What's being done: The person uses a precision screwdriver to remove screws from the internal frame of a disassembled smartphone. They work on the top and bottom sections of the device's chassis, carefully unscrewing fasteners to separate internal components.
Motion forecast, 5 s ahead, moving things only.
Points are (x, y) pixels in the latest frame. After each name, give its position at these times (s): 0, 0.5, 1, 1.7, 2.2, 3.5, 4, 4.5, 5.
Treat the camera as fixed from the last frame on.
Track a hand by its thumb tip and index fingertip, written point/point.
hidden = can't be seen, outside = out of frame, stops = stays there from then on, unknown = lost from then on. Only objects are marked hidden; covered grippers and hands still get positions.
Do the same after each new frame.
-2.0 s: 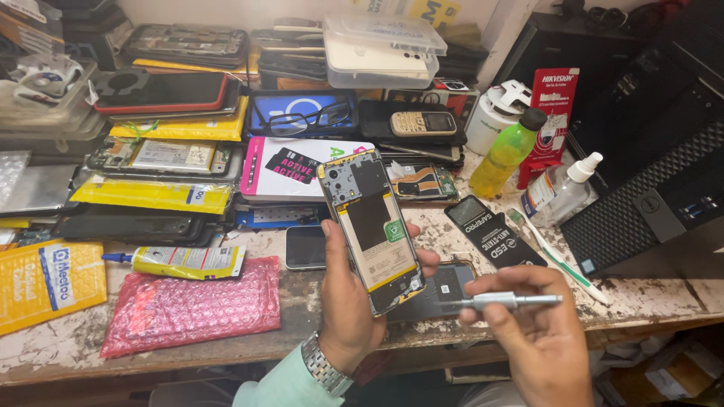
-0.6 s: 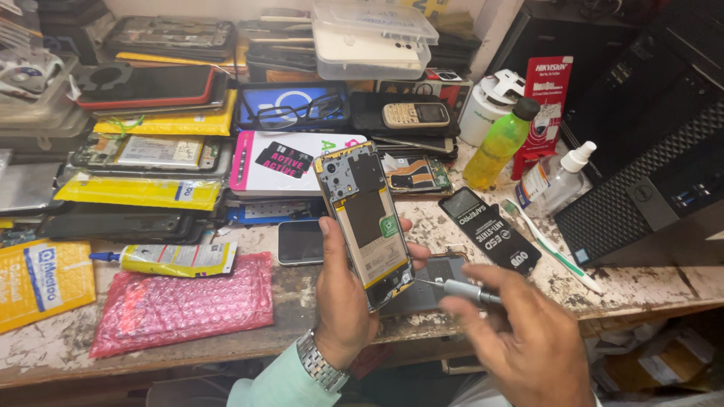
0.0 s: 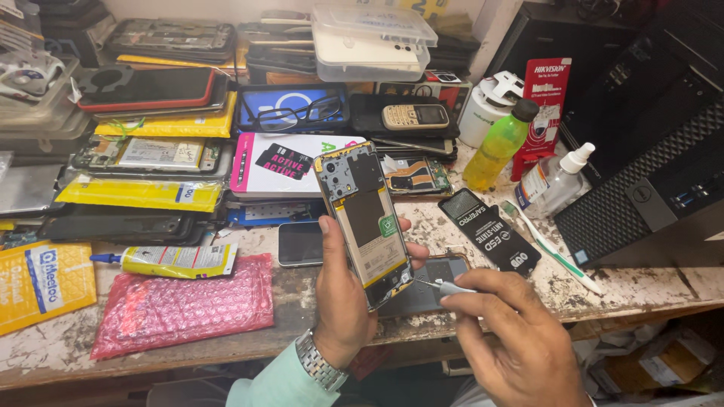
opened smartphone with exposed battery: (363, 225) (364, 225) (364, 226) (365, 226) (366, 225) (364, 226) (383, 221) (390, 222) (377, 224)
silver precision screwdriver: (455, 291) (443, 299) (433, 302) (429, 307) (430, 307) (540, 288) (432, 311) (405, 306) (441, 302)
left hand: (319, 221)/(390, 210) (319, 220)/(390, 210) (322, 219)/(393, 213) (322, 220)/(392, 212) (325, 220)/(392, 211) (326, 222)/(388, 210) (357, 234)/(395, 208) (367, 236)/(393, 207) (340, 225)/(397, 215)
right hand: (460, 323)/(452, 301) (452, 318)/(454, 301) (441, 321)/(442, 303) (438, 326)/(441, 305) (436, 322)/(444, 301) (521, 270)/(506, 271) (404, 304)/(416, 283) (396, 315)/(406, 288) (413, 301)/(421, 291)

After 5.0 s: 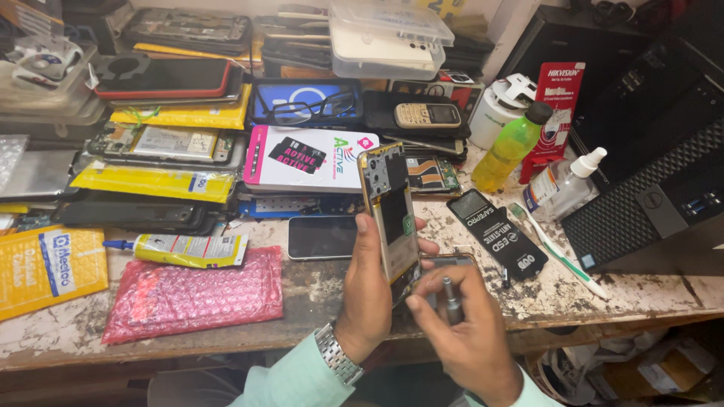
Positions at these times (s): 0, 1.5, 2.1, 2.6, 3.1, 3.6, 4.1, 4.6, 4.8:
opened smartphone with exposed battery: (390, 222) (380, 230) (381, 229) (392, 228) (394, 228) (401, 241) (416, 252) (390, 230) (391, 230)
silver precision screwdriver: (451, 301) (439, 282) (454, 283) (461, 282) (453, 281) (471, 282) (468, 295) (469, 297) (453, 295)
left hand: (355, 221)/(410, 213) (343, 221)/(404, 218) (344, 220)/(404, 217) (356, 218)/(413, 218) (360, 217)/(413, 217) (369, 228)/(420, 237) (390, 236)/(426, 249) (351, 215)/(413, 220) (355, 215)/(418, 224)
right hand: (423, 299)/(432, 290) (449, 301)/(452, 276) (453, 289)/(455, 256) (462, 284)/(467, 251) (469, 304)/(460, 286) (490, 306)/(482, 287) (487, 317)/(477, 298) (482, 309)/(486, 291) (465, 311)/(468, 292)

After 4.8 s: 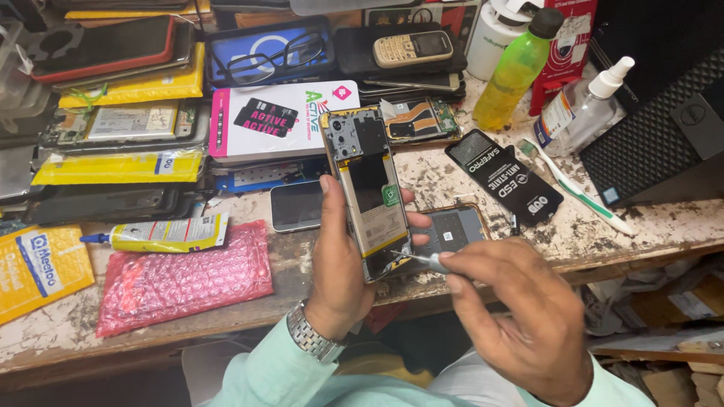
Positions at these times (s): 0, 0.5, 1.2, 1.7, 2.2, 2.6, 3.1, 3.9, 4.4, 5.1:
silver precision screwdriver: (439, 262) (437, 262) (438, 259) (422, 258) (439, 258) (437, 255) (432, 258) (442, 262) (434, 261) (444, 255)
right hand: (454, 278)/(454, 258) (441, 274)/(446, 251) (443, 264)/(448, 244) (436, 285)/(428, 260) (438, 273)/(440, 238) (443, 261)/(443, 229) (446, 266)/(451, 240) (446, 275)/(448, 252) (443, 269)/(446, 247) (441, 265)/(444, 233)

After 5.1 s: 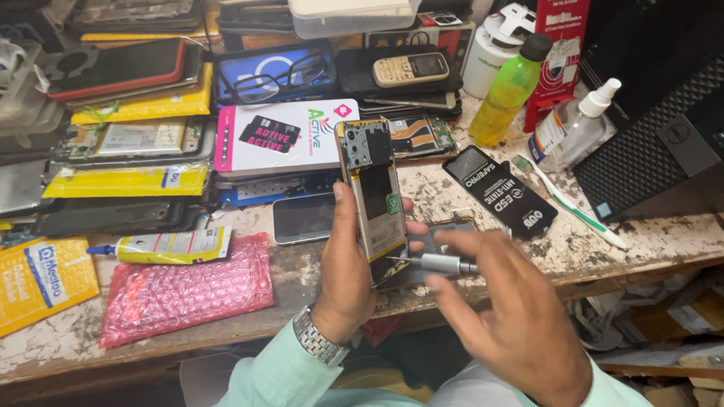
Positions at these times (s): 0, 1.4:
opened smartphone with exposed battery: (372, 201) (356, 211)
silver precision screwdriver: (441, 263) (461, 180)
left hand: (333, 191)/(398, 191) (309, 193)/(380, 185)
right hand: (438, 274)/(441, 243) (459, 188)/(469, 174)

